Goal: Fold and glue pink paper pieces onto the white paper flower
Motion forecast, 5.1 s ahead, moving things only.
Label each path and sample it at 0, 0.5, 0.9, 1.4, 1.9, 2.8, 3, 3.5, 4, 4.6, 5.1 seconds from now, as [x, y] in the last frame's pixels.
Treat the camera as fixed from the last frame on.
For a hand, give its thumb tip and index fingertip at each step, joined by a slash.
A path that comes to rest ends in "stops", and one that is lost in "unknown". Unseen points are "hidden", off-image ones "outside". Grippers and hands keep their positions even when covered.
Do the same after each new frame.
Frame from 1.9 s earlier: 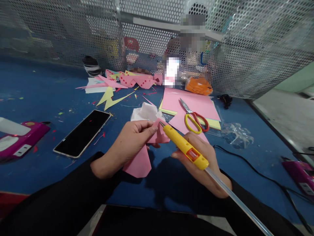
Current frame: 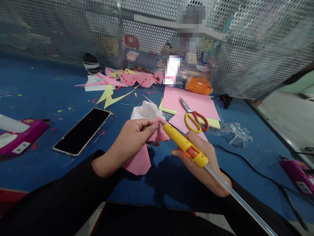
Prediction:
pink paper bow cutout: [145, 145] [145, 144] [140, 136] [135, 133] [131, 131] [124, 128] stops
yellow hot glue gun: [186, 146] [190, 144] [226, 123] [244, 126] [243, 129] [241, 134] stops
left hand: [163, 121]/[167, 127] [165, 124]/[166, 129] [154, 119]/[156, 119] [146, 119]/[148, 115] [142, 114]/[142, 112] [131, 108]/[133, 109] [129, 106]/[131, 108] [129, 107]/[131, 108] [130, 108]/[131, 109] stops
right hand: [171, 147]/[186, 152] [173, 146]/[185, 149] [209, 125]/[215, 131] [233, 128]/[243, 136] unknown

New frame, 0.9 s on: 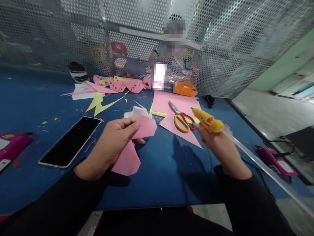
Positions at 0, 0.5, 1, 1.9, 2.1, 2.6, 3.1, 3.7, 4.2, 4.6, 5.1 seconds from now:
pink paper bow cutout: [132, 141] [127, 139] [123, 136] [117, 134] stops
yellow hot glue gun: [208, 121] [225, 123] [224, 125] [223, 131] stops
left hand: [145, 124]/[146, 123] [137, 124]/[139, 120] [133, 119]/[133, 118] [122, 115]/[124, 116] [119, 114]/[122, 114] [120, 114]/[122, 115] [121, 115]/[122, 115] stops
right hand: [194, 125]/[200, 130] [217, 125]/[225, 132] unknown

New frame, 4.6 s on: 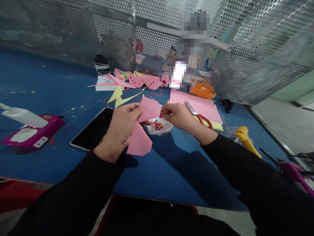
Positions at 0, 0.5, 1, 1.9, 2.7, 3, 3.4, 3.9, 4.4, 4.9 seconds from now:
pink paper bow cutout: [142, 125] [142, 125] [142, 126] [142, 126] [147, 130] [148, 131] [152, 133] stops
small red bead: hidden hidden hidden [162, 109] [166, 114] [165, 117] [168, 116] [166, 117] [163, 119] [164, 119]
left hand: [149, 108]/[147, 109] [149, 108]/[148, 109] [150, 108]/[149, 109] [149, 109]/[149, 109] [157, 115]/[154, 106] [158, 117]/[156, 108] [162, 122]/[156, 117] [165, 120]/[163, 122] stops
right hand: [165, 116]/[158, 115] [164, 114]/[159, 116] [162, 120]/[161, 123] [164, 111]/[161, 114] [168, 114]/[165, 116] [167, 116]/[167, 119] [170, 115]/[168, 118] [166, 119]/[162, 120] [170, 114]/[168, 115] [165, 118]/[166, 121]

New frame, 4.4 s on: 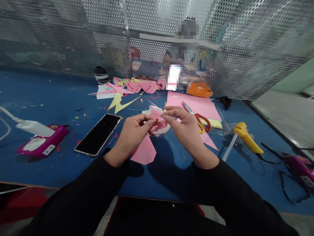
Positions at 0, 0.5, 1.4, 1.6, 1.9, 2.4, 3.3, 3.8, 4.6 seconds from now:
pink paper bow cutout: [149, 135] [150, 135] [149, 141] [148, 142] [148, 142] stops
left hand: [159, 120]/[158, 123] [159, 121]/[160, 124] [163, 121]/[160, 119] [163, 121]/[163, 122] [162, 122]/[163, 124] [162, 123]/[163, 125] [161, 124]/[162, 128] [162, 127]/[161, 130] [163, 127]/[161, 132]
right hand: [164, 116]/[162, 116] [160, 120]/[161, 123] [161, 119]/[164, 122] [161, 119]/[163, 123] [161, 120]/[163, 123] [161, 120]/[164, 123] [160, 120]/[163, 118] [161, 118]/[163, 118] [161, 121]/[163, 118]

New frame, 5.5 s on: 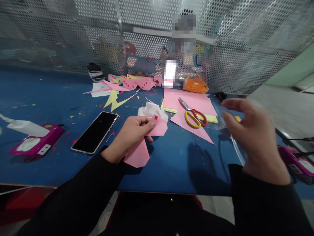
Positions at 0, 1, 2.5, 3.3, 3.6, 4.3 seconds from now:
yellow hot glue gun: [237, 119] hidden [180, 136] stops
left hand: [159, 122]/[157, 128] [157, 121]/[156, 125] [159, 120]/[159, 122] [160, 120]/[161, 121] stops

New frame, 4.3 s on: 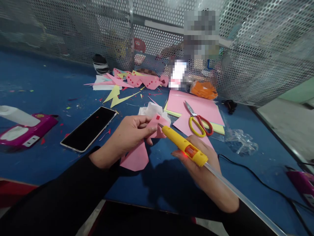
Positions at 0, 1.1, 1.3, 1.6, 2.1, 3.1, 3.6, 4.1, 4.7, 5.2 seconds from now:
pink paper bow cutout: [144, 141] [144, 140] [144, 140] [144, 139] [143, 137] [135, 127] [132, 124] [133, 125] [133, 125] [144, 139]
yellow hot glue gun: [185, 146] [187, 145] [185, 145] [202, 139] [258, 123] [253, 133] [250, 139] stops
small red bead: [158, 117] [158, 117] [158, 118] [156, 116] [154, 113] [140, 99] [135, 96] [137, 97] [136, 97] [156, 115]
small red bead: hidden hidden hidden hidden hidden hidden hidden hidden [157, 111] [173, 123]
left hand: [162, 126]/[164, 125] [163, 126]/[164, 124] [161, 126]/[163, 124] [159, 126]/[159, 123] [156, 124]/[155, 123] [144, 110]/[144, 112] [140, 107]/[141, 108] [142, 109]/[142, 110] [142, 108]/[140, 111] [160, 124]/[156, 130]
right hand: [172, 149]/[185, 154] [174, 148]/[188, 154] [174, 149]/[185, 154] [187, 145]/[187, 148] [246, 129]/[247, 131] [208, 126]/[200, 123] [155, 120]/[153, 123] [155, 120]/[153, 123] [158, 111]/[157, 113] [173, 122]/[172, 125]

